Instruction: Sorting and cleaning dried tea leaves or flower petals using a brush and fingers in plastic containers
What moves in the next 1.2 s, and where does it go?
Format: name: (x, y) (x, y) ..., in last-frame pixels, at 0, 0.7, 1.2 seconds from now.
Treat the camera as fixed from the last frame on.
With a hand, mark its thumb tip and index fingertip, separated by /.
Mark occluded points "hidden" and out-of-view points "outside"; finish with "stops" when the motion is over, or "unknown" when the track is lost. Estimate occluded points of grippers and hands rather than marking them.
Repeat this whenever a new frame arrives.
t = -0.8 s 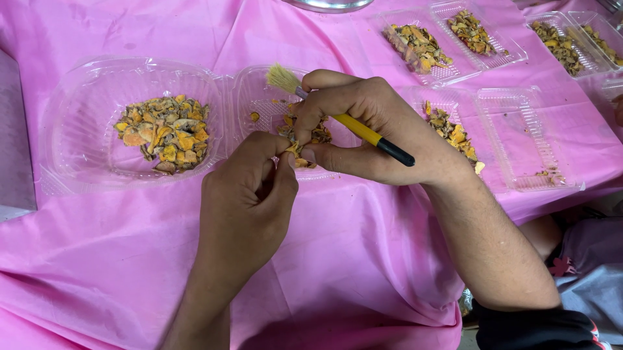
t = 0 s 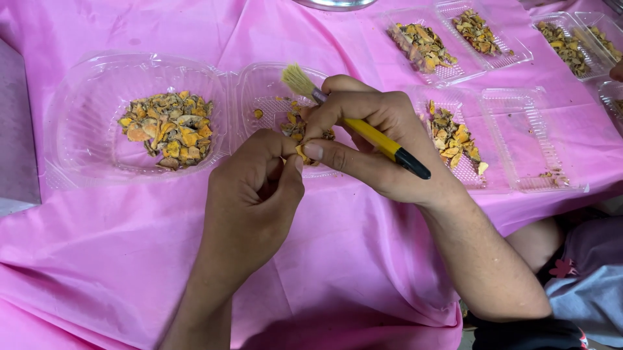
yellow-handled brush: (356, 123) (377, 219) (418, 223)
small dried yellow piece: (302, 153) (282, 146) (293, 149)
left hand: (297, 163)/(299, 178) (287, 165)/(277, 183) (285, 158)/(288, 169)
right hand: (303, 150)/(308, 149) (347, 205)/(325, 171) (371, 197)/(367, 160)

